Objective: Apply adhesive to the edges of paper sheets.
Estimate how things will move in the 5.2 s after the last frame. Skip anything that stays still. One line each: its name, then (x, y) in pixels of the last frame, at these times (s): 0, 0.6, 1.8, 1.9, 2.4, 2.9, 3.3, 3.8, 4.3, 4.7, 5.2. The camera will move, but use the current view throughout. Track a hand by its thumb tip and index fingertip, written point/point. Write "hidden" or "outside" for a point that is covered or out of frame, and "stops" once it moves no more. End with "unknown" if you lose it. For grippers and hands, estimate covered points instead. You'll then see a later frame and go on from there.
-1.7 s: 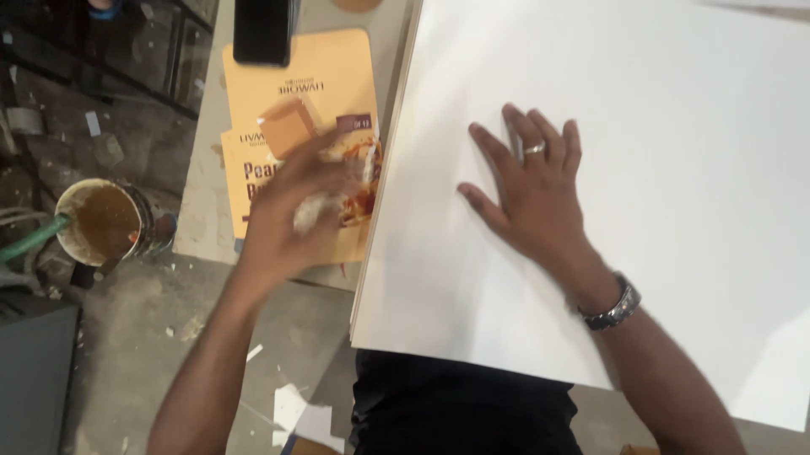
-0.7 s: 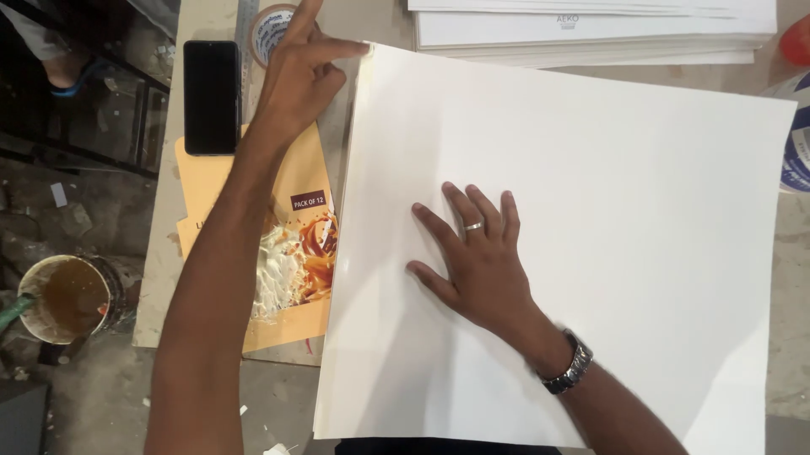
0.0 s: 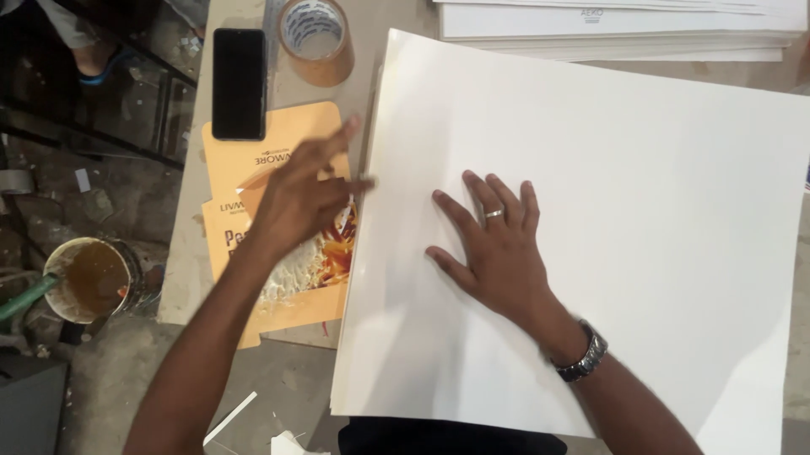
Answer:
large white paper sheet: (578, 246) (578, 246) (578, 246) (578, 246) (578, 246) (578, 246) (578, 246) (578, 246) (578, 246) (557, 265) (610, 168)
left hand: (355, 186)/(374, 187) (305, 398)/(326, 389) (349, 118)/(380, 99) (352, 82)/(381, 72) (366, 100)/(384, 96) (335, 270)/(383, 230) (329, 415)/(366, 420) (312, 414)/(327, 396) (420, 413)/(451, 376) (416, 446)/(432, 374) (446, 425)/(433, 423)
right hand: (431, 253)/(440, 198) (433, 252)/(443, 197) (429, 254)/(439, 198) (429, 253)/(439, 197) (429, 253)/(439, 195) (426, 252)/(438, 196) (428, 252)/(440, 197) (430, 251)/(442, 196) (448, 259)/(450, 229) (456, 452)/(455, 353) (593, 280)/(597, 255)

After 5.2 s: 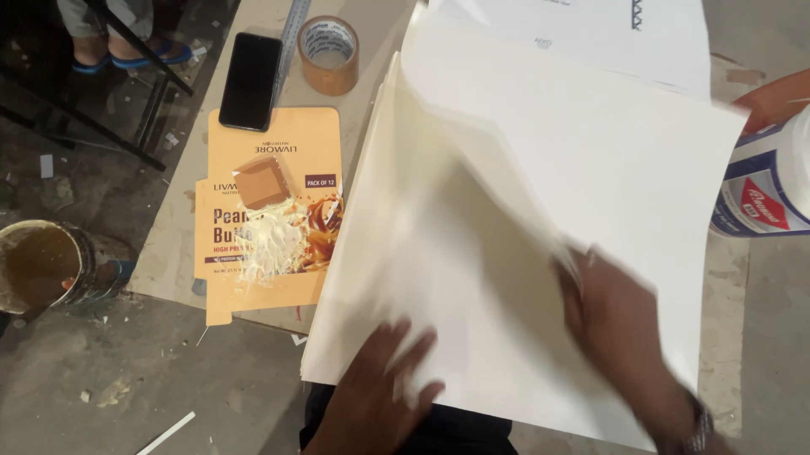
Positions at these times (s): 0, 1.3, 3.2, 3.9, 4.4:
large white paper sheet: (570, 202) outside (578, 12) stops
left hand: (439, 387)/(431, 374) (468, 334)/(436, 265) (474, 325)/(437, 246) (304, 270)/(283, 240) (304, 262)/(284, 239)
right hand: (561, 274)/(563, 258) (512, 62)/(542, 40) (473, 363)/(463, 341) (453, 228)/(452, 211) (453, 228)/(452, 208)

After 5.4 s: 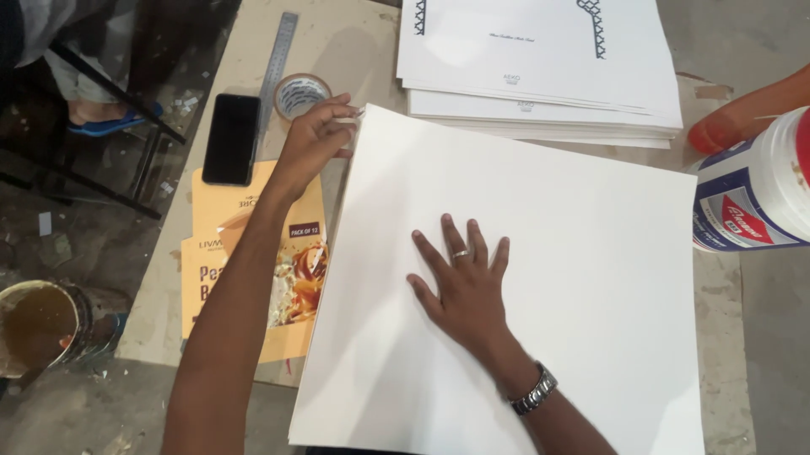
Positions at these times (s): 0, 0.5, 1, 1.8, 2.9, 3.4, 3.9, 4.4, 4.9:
left hand: (351, 136)/(361, 117) (356, 127)/(366, 110) (357, 125)/(369, 109) (357, 119)/(369, 113) (308, 350)/(323, 338) (275, 420)/(301, 399) outside/(294, 446) (272, 412)/(300, 387) (354, 127)/(375, 106)

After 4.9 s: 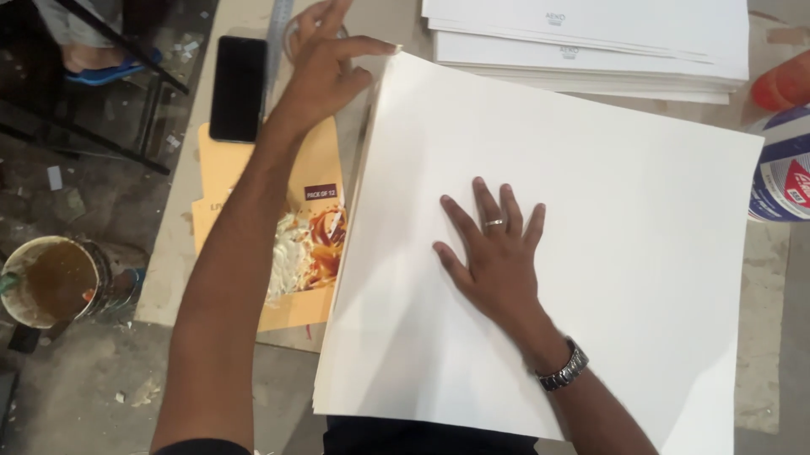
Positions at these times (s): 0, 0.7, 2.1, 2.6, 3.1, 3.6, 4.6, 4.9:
left hand: (364, 80)/(388, 56) (352, 213)/(365, 208) (279, 301)/(279, 282) (373, 87)/(386, 67) (377, 83)/(388, 75) (343, 215)/(363, 208) (300, 406)/(322, 394) (301, 418)/(322, 399)
right hand: (439, 246)/(447, 201) (438, 248)/(447, 204) (441, 244)/(451, 199) (441, 249)/(451, 204) (442, 250)/(451, 204) (442, 249)/(452, 204) (443, 252)/(453, 207) (440, 252)/(439, 227)

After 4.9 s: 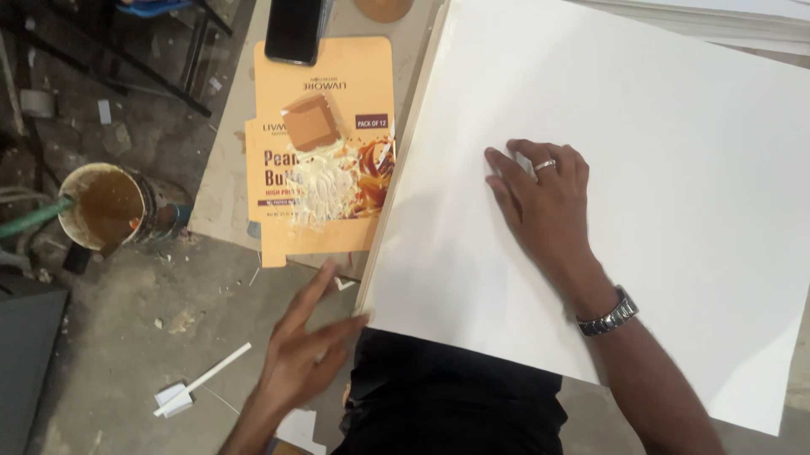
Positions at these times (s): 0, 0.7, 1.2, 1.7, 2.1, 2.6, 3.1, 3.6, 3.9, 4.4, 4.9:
left hand: (341, 336)/(364, 318) (371, 255)/(386, 215) (406, 54)/(435, 30) (402, 87)/(422, 81) (404, 131)/(410, 124) (417, 15)/(431, 9) (419, 118)/(418, 118) (377, 232)/(391, 217) (362, 303)/(379, 284) (356, 272)/(383, 248) (311, 348)/(275, 348)
right hand: (490, 183)/(491, 155) (450, 282)/(462, 224) (448, 299)/(467, 232) (448, 294)/(467, 232) (449, 296)/(466, 235) (447, 299)/(464, 238) (449, 297)/(467, 236) (449, 299)/(462, 243) (450, 301)/(459, 251) (435, 350)/(460, 251) (464, 347)/(460, 283)

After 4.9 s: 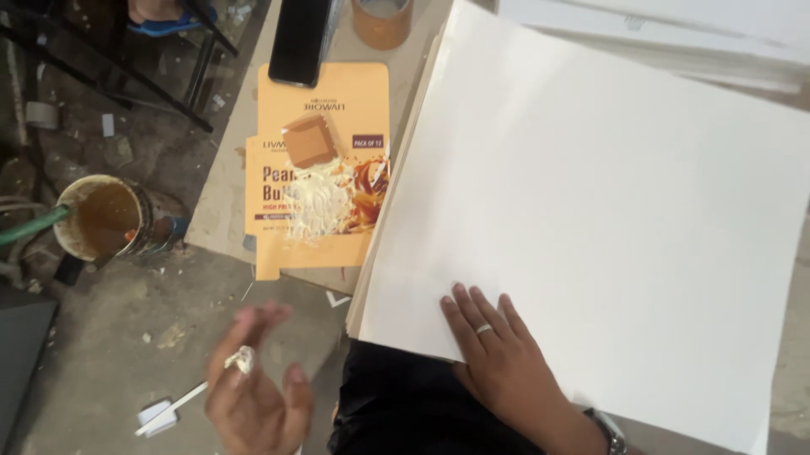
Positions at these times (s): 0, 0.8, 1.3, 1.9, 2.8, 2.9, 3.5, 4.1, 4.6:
large white paper sheet: (592, 225) (583, 200) (577, 202) (584, 209) outside outside outside outside outside
large white paper sheet: hidden hidden hidden hidden (567, 206) (567, 206) (578, 203) (601, 198) (608, 209)
left hand: (301, 360)/(266, 355) (411, 347)/(417, 293) (402, 340)/(442, 253) (444, 362)/(451, 324) (451, 264)/(469, 211) (451, 270)/(471, 211) (447, 263)/(463, 196) (449, 268)/(456, 204) (436, 242)/(405, 180)
right hand: (452, 365)/(448, 299) (435, 361)/(448, 282) (437, 356)/(445, 283) (483, 318)/(469, 264) outside outside (539, 5)/outside (512, 51)/(521, 27) (491, 69)/(509, 27)

